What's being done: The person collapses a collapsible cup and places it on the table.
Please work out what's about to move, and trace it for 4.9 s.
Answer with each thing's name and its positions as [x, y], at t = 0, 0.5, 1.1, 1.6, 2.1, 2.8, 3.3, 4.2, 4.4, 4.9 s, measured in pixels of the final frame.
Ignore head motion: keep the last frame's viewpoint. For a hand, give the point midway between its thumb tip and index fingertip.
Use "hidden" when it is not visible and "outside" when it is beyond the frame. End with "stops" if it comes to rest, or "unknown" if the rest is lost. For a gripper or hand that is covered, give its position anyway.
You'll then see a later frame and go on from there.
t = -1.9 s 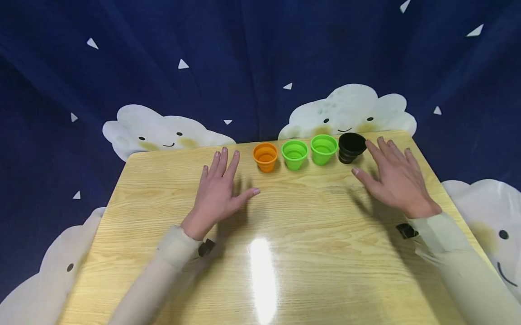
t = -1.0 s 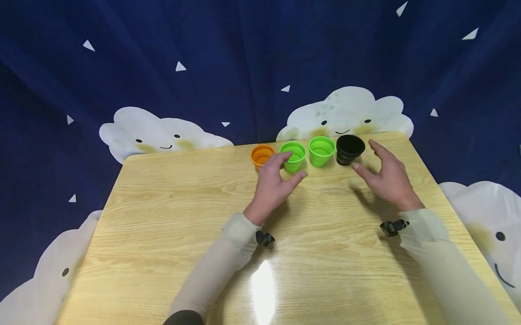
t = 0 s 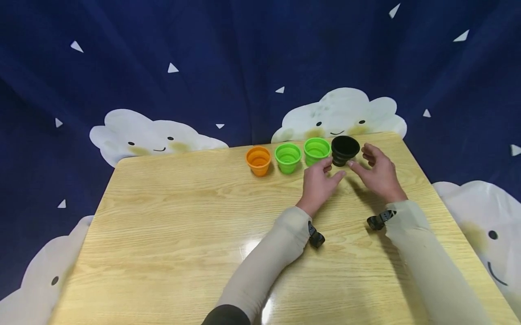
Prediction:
black collapsible cup: [344, 150] [344, 150] [345, 148] [348, 149] [356, 150] [343, 155] [324, 158] [311, 163] [311, 163] [306, 166]
left hand: [341, 164] [342, 161] [342, 156] [349, 158] [350, 158] [334, 162] [317, 165] [309, 165] [307, 164] [303, 165]
right hand: [360, 152] [359, 151] [358, 152] [358, 151] [366, 153] [354, 156] [337, 156] [322, 157] [321, 156] [315, 163]

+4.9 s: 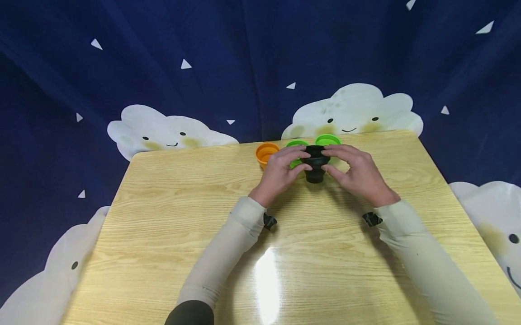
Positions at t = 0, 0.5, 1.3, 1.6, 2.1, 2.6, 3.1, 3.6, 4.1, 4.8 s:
left hand: [312, 162] [313, 164] [312, 158] [312, 157] [313, 160] [311, 174] [315, 172] [311, 166] stops

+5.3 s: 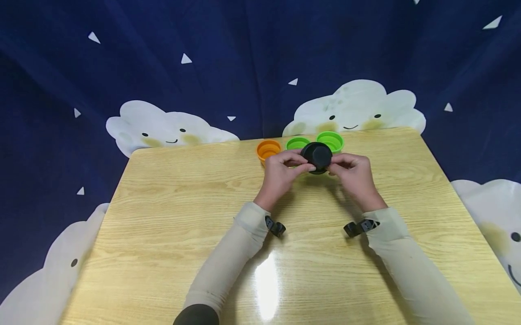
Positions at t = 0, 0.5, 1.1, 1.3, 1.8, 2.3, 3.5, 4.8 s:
left hand: [313, 162] [313, 156] [316, 156] [316, 156] [314, 153] [311, 151] [313, 156] [314, 156]
right hand: [327, 162] [335, 152] [333, 153] [332, 153] [332, 151] [326, 151] [324, 157] [332, 150]

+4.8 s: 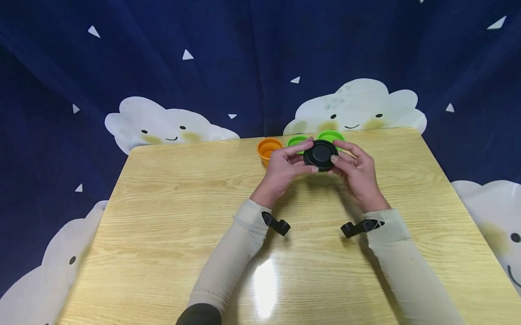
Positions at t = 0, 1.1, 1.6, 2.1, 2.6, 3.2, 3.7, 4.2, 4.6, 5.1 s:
black collapsible cup: [321, 155] [326, 152] [338, 150] [353, 145] [362, 145] [368, 145] [373, 145] [367, 152] stops
left hand: [316, 155] [324, 153] [336, 150] [349, 148] [359, 149] [367, 149] [377, 155] [373, 163] [366, 163] [365, 165]
right hand: [334, 149] [337, 154] [350, 151] [364, 149] [374, 149] [379, 148] [385, 147] [379, 153] [376, 155] [375, 157]

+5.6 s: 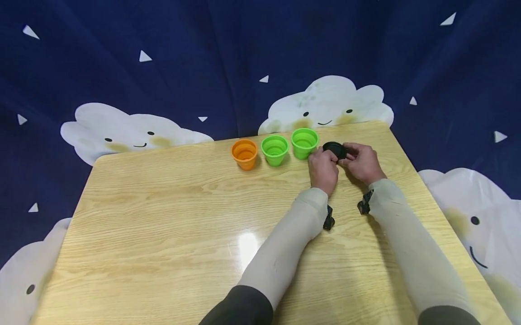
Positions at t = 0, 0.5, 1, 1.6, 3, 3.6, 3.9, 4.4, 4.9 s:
green collapsible cup: [304, 143] [304, 143] [304, 143] [304, 143] [311, 146] [305, 151] [298, 155] [286, 167] [283, 167]
left hand: [336, 161] [336, 160] [334, 159] [314, 159] [307, 149] [297, 149] [292, 154] [285, 167] [283, 170]
right hand: [345, 152] [343, 151] [344, 152] [339, 147] [322, 144] [319, 150] [313, 155] [303, 165] [298, 166]

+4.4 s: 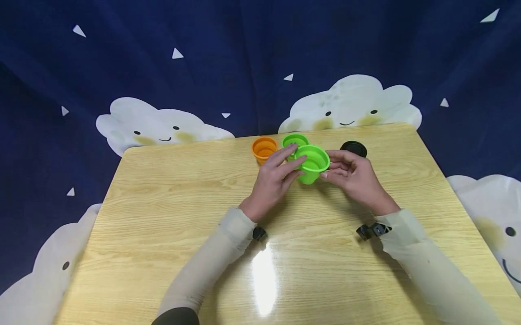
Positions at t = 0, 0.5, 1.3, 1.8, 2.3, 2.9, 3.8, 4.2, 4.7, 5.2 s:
green collapsible cup: [312, 163] [309, 163] [306, 168] [308, 170] [307, 176] [306, 171] [312, 161] [307, 160] [300, 153] [301, 152]
left hand: [306, 165] [305, 168] [301, 166] [302, 167] [302, 164] [301, 157] [303, 167] [303, 164] [295, 158] [295, 156]
right hand: [325, 164] [320, 165] [315, 167] [319, 168] [318, 165] [316, 158] [324, 157] [321, 154] [313, 163] [309, 164]

